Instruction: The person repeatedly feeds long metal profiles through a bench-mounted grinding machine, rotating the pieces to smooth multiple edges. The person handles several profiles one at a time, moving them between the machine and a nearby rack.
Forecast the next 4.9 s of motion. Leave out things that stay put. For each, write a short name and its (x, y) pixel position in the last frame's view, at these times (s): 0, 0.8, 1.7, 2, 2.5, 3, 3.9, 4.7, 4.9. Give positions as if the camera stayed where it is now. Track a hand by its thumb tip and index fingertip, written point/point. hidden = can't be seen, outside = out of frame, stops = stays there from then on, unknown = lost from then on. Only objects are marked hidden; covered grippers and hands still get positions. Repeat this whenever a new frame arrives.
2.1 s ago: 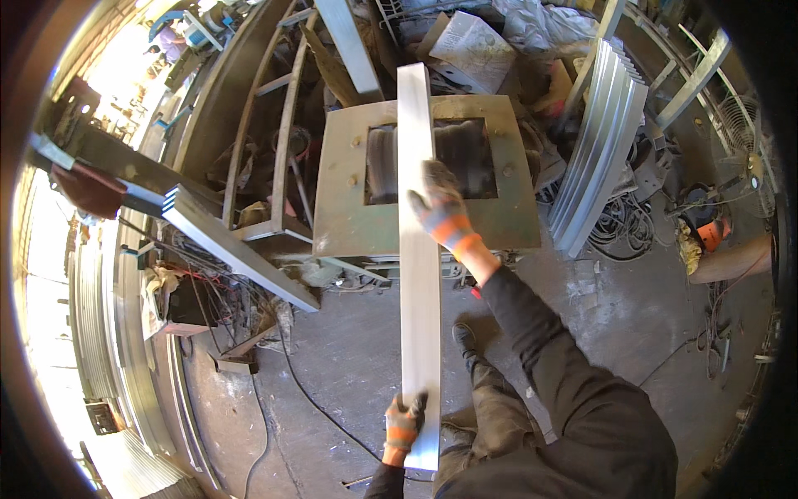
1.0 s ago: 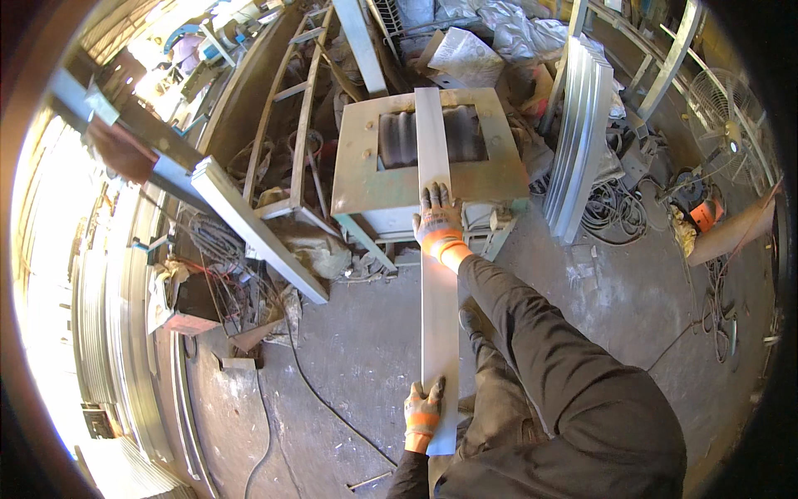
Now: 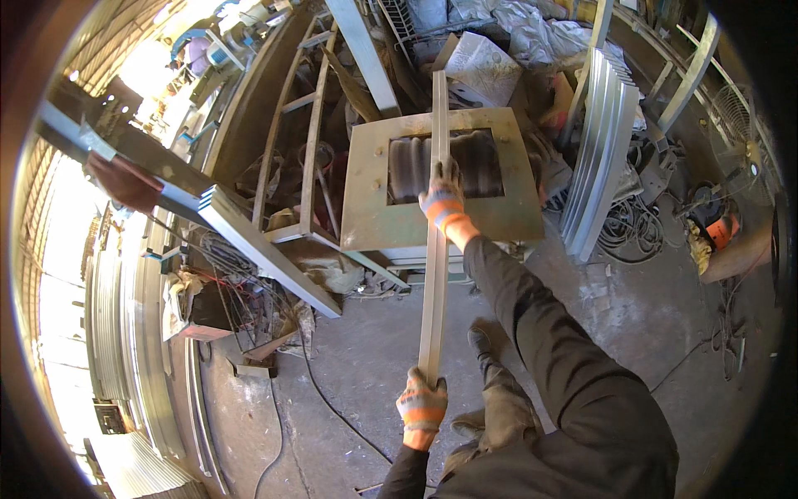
pair of long silver metal profiles: (438, 243) (437, 263) (435, 279) (440, 200) (448, 227) (443, 358) (433, 437) (427, 439) (427, 433)
left hand: (442, 380)/(420, 375) (448, 402)/(426, 395) (416, 411)/(418, 408) (441, 300)/(458, 298) (440, 331)/(463, 335) (434, 465)/(450, 461) outside outside outside
right hand: (424, 190)/(439, 159) (424, 217)/(429, 185) (430, 253)/(428, 223) (422, 145)/(417, 127) (432, 177)/(427, 156) (429, 325)/(428, 299) (452, 414)/(440, 409) (433, 416)/(436, 395) (430, 418)/(446, 392)

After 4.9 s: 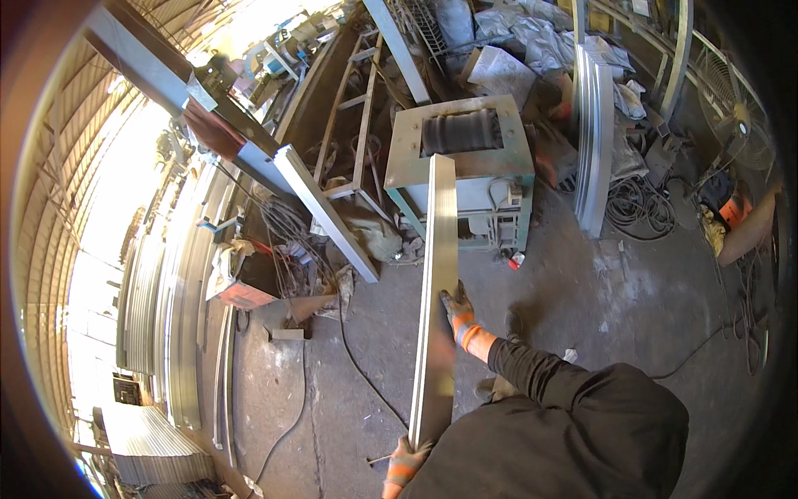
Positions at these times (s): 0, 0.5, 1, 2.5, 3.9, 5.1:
pair of long silver metal profiles: (438, 306) (439, 193) (467, 122) (467, 216) (465, 149) (341, 265)
left hand: (425, 443)/(412, 440) (436, 334)/(424, 346) (459, 198)/(456, 213) (427, 352)/(411, 354) (462, 243)/(460, 255) (350, 357)/(317, 343)
right hand: (441, 291)/(455, 274) (436, 205)/(445, 183) (447, 117)/(460, 107) (430, 231)/(462, 212) (449, 161)/(453, 147) (359, 326)/(368, 287)

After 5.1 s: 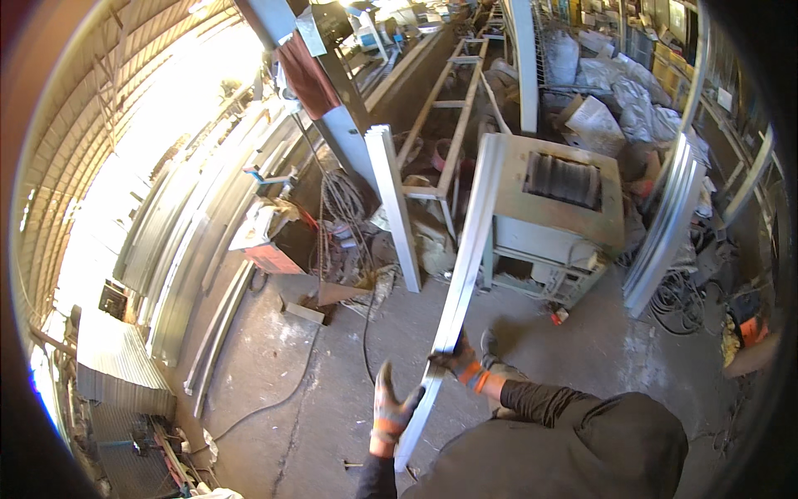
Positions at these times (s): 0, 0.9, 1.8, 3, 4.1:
pair of long silver metal profiles: (459, 297) (364, 179) (389, 182) (429, 180) hidden
left hand: (422, 392)/(385, 365) (383, 198)/(357, 194) (391, 192)/(380, 191) (534, 275)/(531, 274) (602, 309)/(585, 306)
right hand: (430, 355)/(453, 317) (532, 307)/(544, 299) (505, 341)/(522, 348) (642, 281)/(658, 282) (679, 226)/(690, 218)

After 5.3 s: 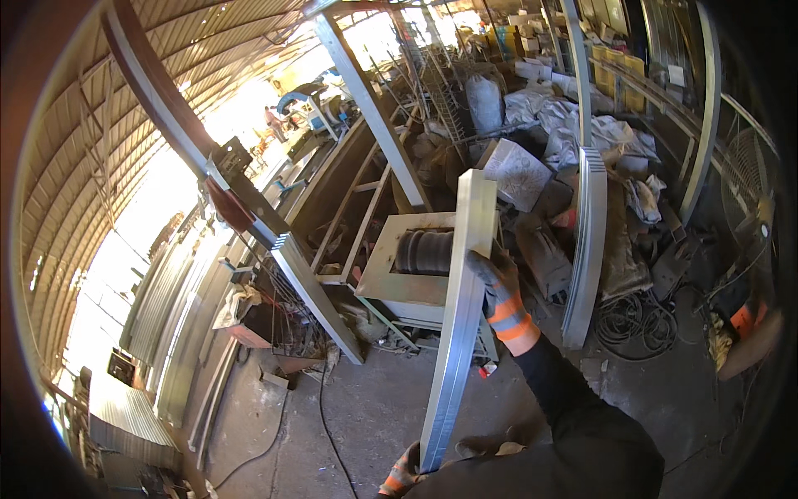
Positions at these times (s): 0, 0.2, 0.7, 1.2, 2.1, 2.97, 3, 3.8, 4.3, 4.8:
pair of long silver metal profiles: (461, 312) (444, 319) (416, 296) (378, 342) (424, 263) (401, 325) (400, 329) (395, 337) (433, 253) (430, 269)
left hand: (434, 476)/(426, 440) (431, 482)/(422, 446) (409, 444)/(375, 419) (312, 450)/(319, 456) (400, 329)/(412, 340) (371, 403)/(380, 418) (365, 408)/(374, 424) (360, 429)/(365, 444) (409, 319)/(419, 327) (404, 348)/(416, 360)
right hand: (477, 255)/(471, 239) (449, 255)/(448, 236) (400, 346)/(433, 303) (374, 351)/(385, 332) (423, 229)/(427, 215) (401, 290)/(406, 276) (399, 295)/(406, 282) (389, 320)/(394, 304) (433, 221)/(439, 216) (426, 239)/(430, 229)

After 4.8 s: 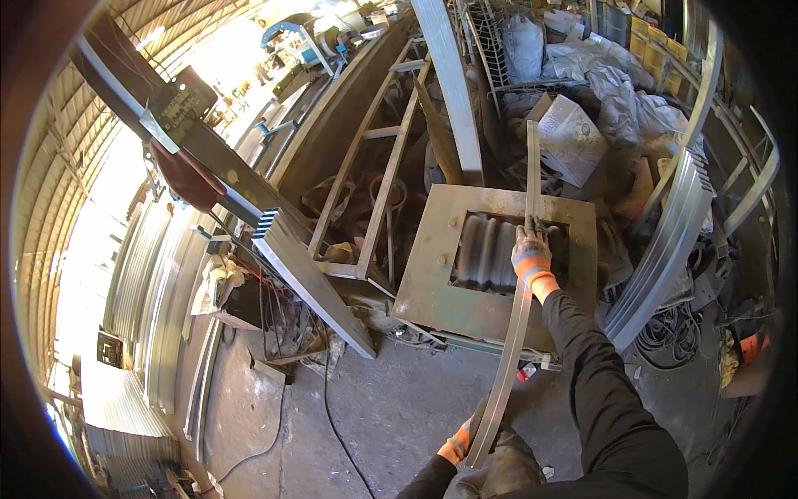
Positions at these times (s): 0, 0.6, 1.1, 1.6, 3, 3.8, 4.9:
pair of long silver metal profiles: (525, 293) (521, 330) (530, 317) (501, 411) (519, 279) (468, 428) (441, 485)
left hand: (480, 406)/(497, 421) (476, 426)/(493, 435) (484, 414)/(498, 423) (446, 497)/outside (499, 384)/(482, 378) outside outside
right hand: (517, 243)/(520, 224) (521, 263)/(524, 244) (529, 257)/(532, 240) (504, 370)/(511, 346) (522, 209)/(532, 184) (474, 392)/(485, 365) (425, 479)/(447, 464)

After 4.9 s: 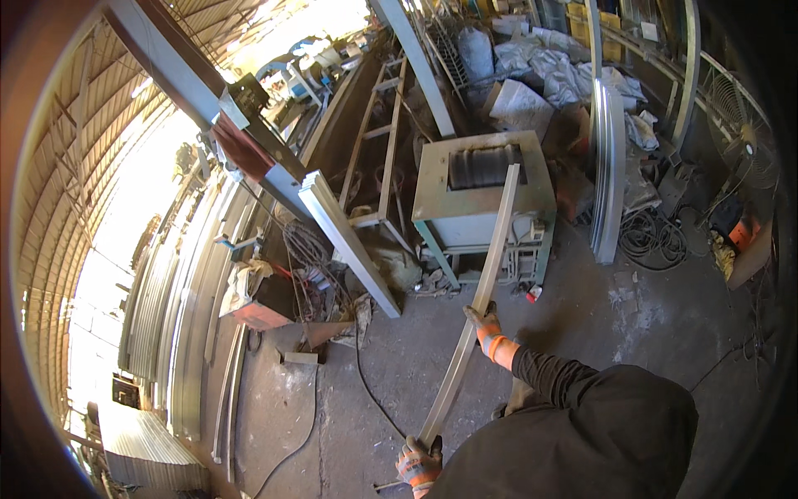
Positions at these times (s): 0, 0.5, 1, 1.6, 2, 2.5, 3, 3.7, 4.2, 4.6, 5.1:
pair of long silver metal profiles: (480, 306) (492, 239) (488, 164) (492, 215) (488, 283) (484, 267) (478, 188) (488, 180) (483, 262) (479, 307) (466, 325)
left hand: (438, 442)/(413, 440) (479, 327)/(477, 344) (485, 213)/(487, 229) (484, 300)/(484, 316) (470, 394)/(466, 406) (457, 402)/(445, 400) (482, 263)/(473, 275) (493, 244)/(486, 257) (479, 370)/(468, 376) (450, 436)/(440, 444) (442, 451)/(427, 453)
right hand: (466, 307)/(481, 301) (471, 218)/(479, 200) (472, 141)/(476, 130) (478, 202)/(480, 188) (471, 274)/(475, 254) (478, 275)/(478, 265) (467, 169)/(475, 157) (476, 162)/(479, 150) (470, 252)/(477, 230) (458, 328)/(478, 292) (457, 336)/(482, 322)

